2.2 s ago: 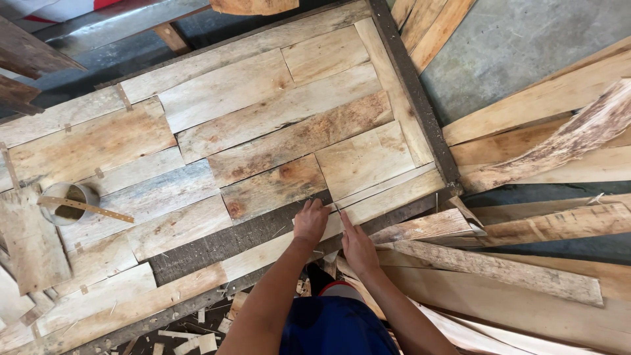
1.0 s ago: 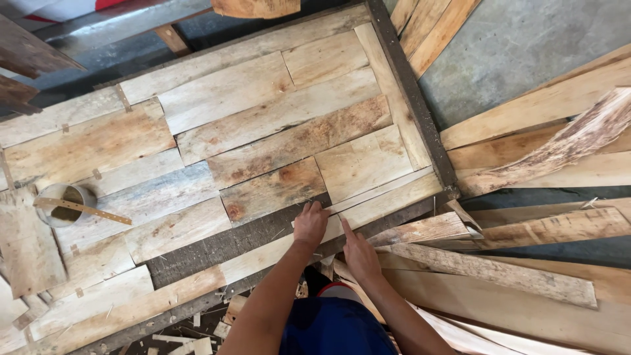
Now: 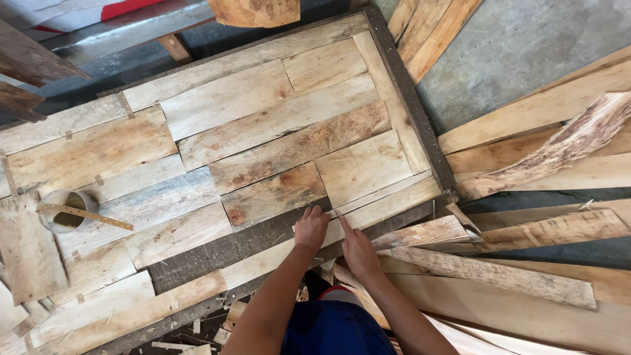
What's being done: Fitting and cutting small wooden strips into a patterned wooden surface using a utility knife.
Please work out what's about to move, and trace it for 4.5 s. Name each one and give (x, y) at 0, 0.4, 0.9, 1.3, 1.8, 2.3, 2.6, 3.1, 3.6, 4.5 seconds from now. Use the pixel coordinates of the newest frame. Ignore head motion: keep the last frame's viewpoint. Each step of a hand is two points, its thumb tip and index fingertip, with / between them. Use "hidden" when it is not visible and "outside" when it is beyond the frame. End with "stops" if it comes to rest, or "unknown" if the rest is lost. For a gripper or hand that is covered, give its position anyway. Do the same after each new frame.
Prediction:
red utility knife: (341, 220) (342, 223) (348, 202) (345, 197) (345, 197) (345, 198) (345, 197) (346, 198) (346, 199) (342, 204)
narrow veneer offcut: hidden hidden (331, 212) (327, 214) (328, 214) (328, 214) (327, 250) (331, 259) stops
left hand: (326, 221)/(330, 217) (327, 221)/(330, 218) (326, 219)/(328, 217) (321, 221)/(316, 216) (325, 219)/(318, 214) (330, 216)/(321, 214) (341, 248)/(334, 246) (335, 229)/(338, 210) (335, 250)/(330, 231) (323, 247)/(322, 241)
right hand: (345, 241)/(343, 215) (347, 246)/(346, 220) (342, 209)/(350, 205) (339, 206)/(350, 199) (338, 208)/(351, 200) (338, 207)/(349, 201) (339, 208)/(350, 200) (341, 208)/(350, 201) (340, 207)/(350, 201) (336, 214)/(345, 207)

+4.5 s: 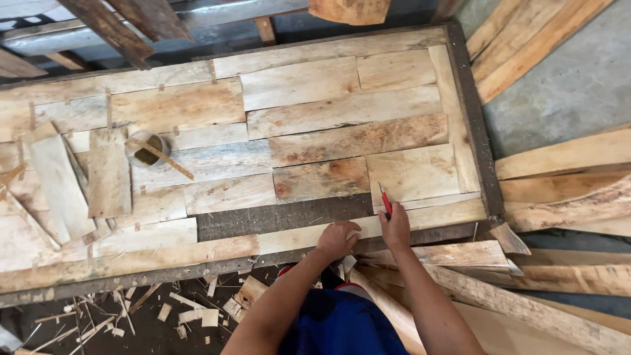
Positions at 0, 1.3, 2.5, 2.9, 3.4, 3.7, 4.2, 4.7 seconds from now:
red utility knife: (386, 202) (281, 204) (252, 205) (202, 206) (137, 215) (116, 213) (112, 217) (115, 209)
pale veneer piece with a dark knot at one end: (61, 187) (61, 187) (61, 187) (61, 187) (61, 187) (59, 190) (64, 195) (115, 175)
left hand: (358, 237)/(359, 232) (248, 230)/(248, 226) (224, 224)/(226, 220) (159, 225)/(163, 223) (99, 229)/(104, 228) (76, 232)/(75, 229) (66, 234)/(68, 232) (95, 228)/(90, 220)
right hand: (378, 211)/(388, 206) (277, 214)/(286, 209) (250, 213)/(257, 208) (199, 214)/(209, 212) (134, 225)/(145, 223) (110, 226)/(121, 220) (106, 228)/(116, 224) (96, 212)/(106, 205)

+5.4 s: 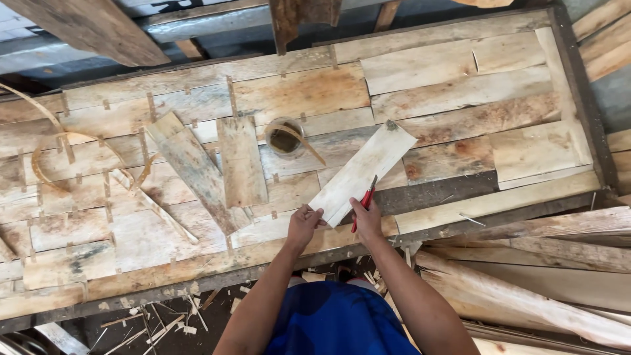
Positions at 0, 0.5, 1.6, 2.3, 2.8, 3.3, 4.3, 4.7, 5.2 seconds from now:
red utility knife: (367, 200) (384, 183) (347, 213) (328, 221) stops
pale veneer piece with a dark knot at one end: (363, 173) (381, 156) stops
left hand: (321, 209)/(320, 213) (314, 221)/(310, 210) (318, 229)/(312, 209) stops
right hand: (352, 198)/(354, 199) (371, 190)/(373, 187) (344, 223)/(346, 217) (327, 236)/(333, 210) (326, 236)/(330, 210) (323, 237)/(328, 212) (324, 237)/(327, 210) (324, 239)/(328, 211) (324, 242)/(329, 215)

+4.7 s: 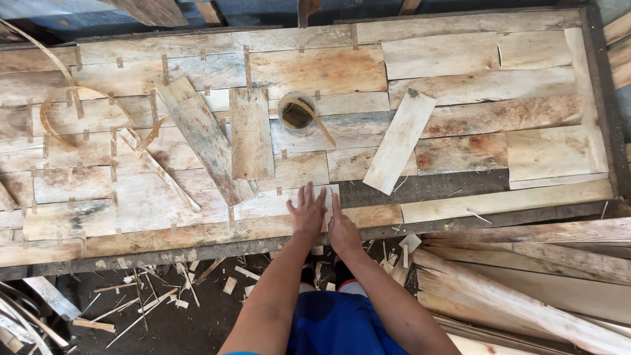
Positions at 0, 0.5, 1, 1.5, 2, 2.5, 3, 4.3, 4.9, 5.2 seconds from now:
red utility knife: (334, 202) (334, 204) (335, 210) (338, 217) (339, 194) stops
right hand: (331, 220)/(338, 193) (331, 223)/(339, 197) (332, 233)/(340, 205) (334, 241)/(343, 213) (337, 214)/(344, 189) (333, 211)/(341, 187) (333, 208)/(340, 185) (337, 217)/(344, 193) (334, 211)/(340, 188) (335, 214)/(340, 190)

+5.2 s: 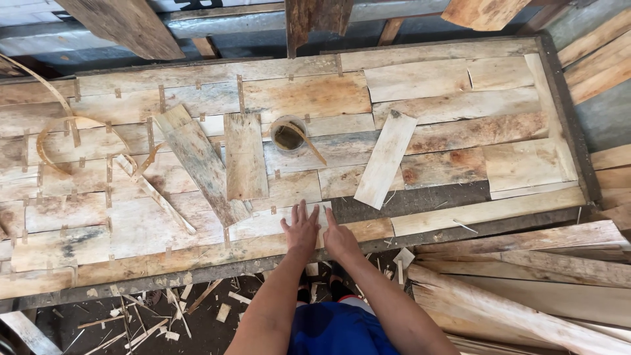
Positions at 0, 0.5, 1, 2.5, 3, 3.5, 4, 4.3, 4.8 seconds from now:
red utility knife: (327, 212) (331, 231) (329, 212) (330, 229) (329, 230) (330, 231) (343, 218) (337, 232) (333, 235)
right hand: (326, 230)/(330, 206) (328, 252)/(335, 226) (330, 231)/(335, 208) (330, 248)/(334, 223) (330, 245)/(331, 224) (331, 247)/(333, 226) (336, 228)/(345, 223) (336, 240)/(340, 219) (334, 247)/(334, 225)

